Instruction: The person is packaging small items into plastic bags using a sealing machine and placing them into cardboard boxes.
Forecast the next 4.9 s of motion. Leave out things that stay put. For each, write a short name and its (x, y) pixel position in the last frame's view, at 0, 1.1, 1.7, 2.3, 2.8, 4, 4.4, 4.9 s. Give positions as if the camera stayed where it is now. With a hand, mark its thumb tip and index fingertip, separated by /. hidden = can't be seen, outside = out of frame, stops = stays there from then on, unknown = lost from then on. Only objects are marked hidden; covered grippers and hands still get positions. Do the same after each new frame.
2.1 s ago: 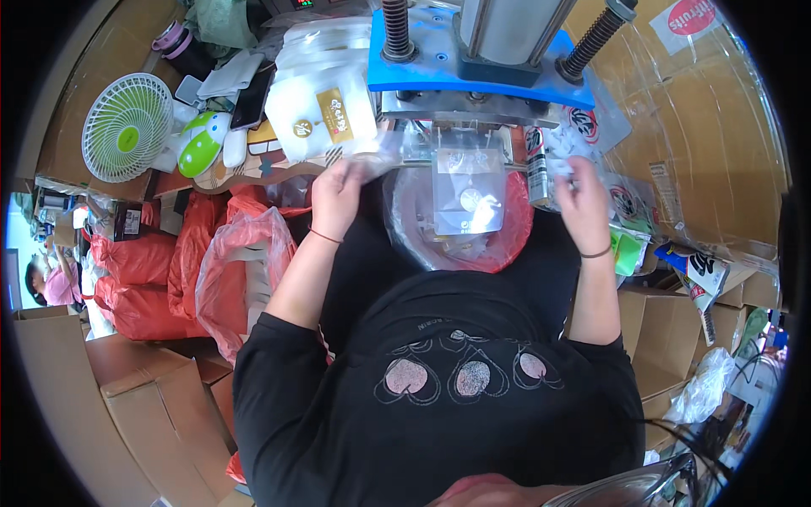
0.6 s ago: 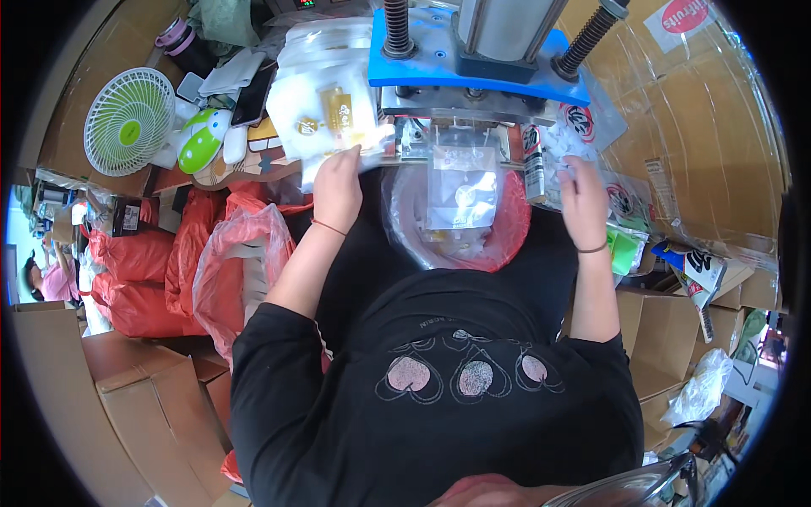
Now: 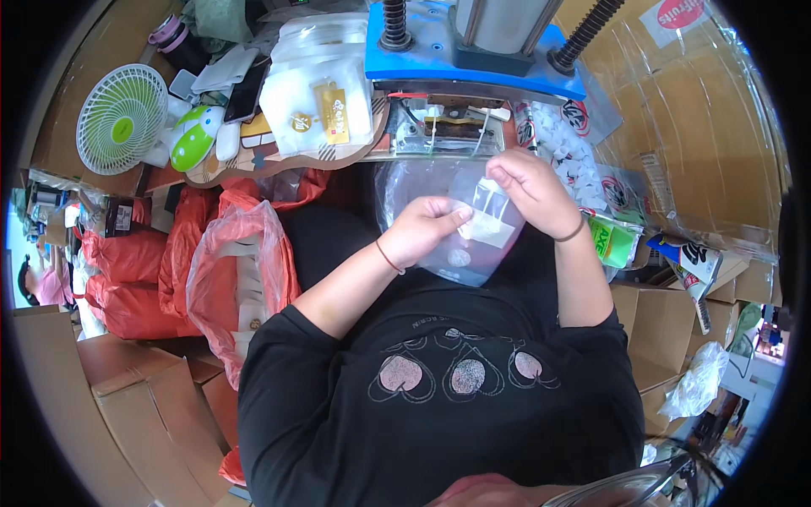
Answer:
clear pouch with gold label: (474, 233) (444, 192) hidden hidden hidden hidden hidden hidden
clear pouch with gold label: (318, 113) (328, 142) (463, 222) (454, 179) (456, 179) hidden hidden hidden
clear pouch with gold label: hidden hidden (315, 112) (315, 112) (369, 151) (463, 182) (463, 182) hidden
clear pouch with gold label: hidden hidden hidden hidden (317, 113) (314, 111) (437, 175) (478, 233)
white plastic spout: hidden (542, 150) (484, 174) hidden hidden hidden hidden hidden
white plastic spout: hidden hidden hidden hidden hidden (557, 162) (486, 184) (508, 171)
left hand: (470, 213)/(475, 219) (331, 170)/(334, 159) (451, 220)/(456, 224) (448, 164)/(450, 157) (365, 167)/(368, 164) (359, 138)/(332, 105) (408, 191)/(408, 193) (474, 226)/(472, 236)
right hand: (492, 171)/(491, 170) (547, 174)/(539, 160) (487, 165)/(491, 167) (545, 171)/(549, 157) (538, 170)/(541, 151) (552, 167)/(561, 151) (488, 194)/(487, 179) (513, 168)/(509, 164)

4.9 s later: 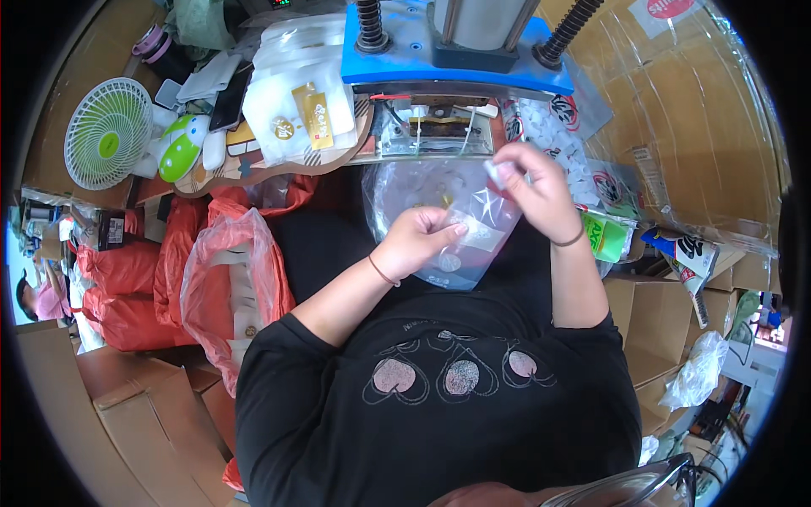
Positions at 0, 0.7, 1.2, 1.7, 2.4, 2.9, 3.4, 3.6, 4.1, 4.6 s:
clear pouch with gold label: (466, 236) (453, 200) (438, 182) (438, 182) hidden hidden hidden hidden hidden hidden
clear pouch with gold label: (300, 119) (300, 119) (322, 138) (444, 209) (444, 186) (448, 206) (443, 187) (439, 182) (440, 182) hidden
clear pouch with gold label: hidden hidden hidden (298, 115) (298, 115) (298, 115) (298, 115) (298, 115) (331, 144) (447, 210)
white plastic spout: (495, 172) (455, 136) hidden hidden hidden hidden hidden hidden hidden hidden
white plastic spout: hidden hidden (563, 179) (474, 165) (448, 126) (457, 150) (440, 122) hidden hidden hidden
white plastic spout: hidden hidden hidden hidden hidden hidden hidden hidden (574, 159) (498, 175)
left hand: (463, 229)/(461, 239) (448, 199)/(457, 189) (340, 168)/(334, 136) (433, 219)/(425, 221) (442, 186)/(452, 176) (447, 214)/(454, 206) (439, 185)/(446, 174) (433, 161)/(440, 156) (339, 170)/(342, 159) (439, 222)/(430, 225)
right hand: (500, 169)/(496, 165) (534, 188)/(540, 168) (563, 187)/(562, 173) (471, 174)/(475, 163) (534, 197)/(544, 183) (550, 195)/(550, 182) (535, 170)/(536, 150) (538, 173)/(541, 155) (565, 160)/(577, 153) (505, 177)/(505, 172)

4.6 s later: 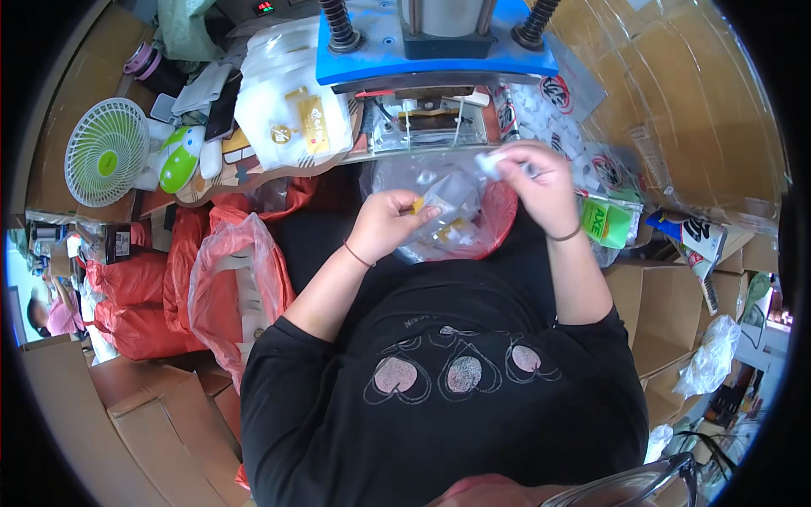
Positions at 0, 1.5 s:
clear pouch with gold label: (446, 203) (403, 197)
left hand: (436, 215)/(427, 219) (329, 184)/(308, 140)
right hand: (498, 165)/(497, 160) (443, 193)/(437, 183)

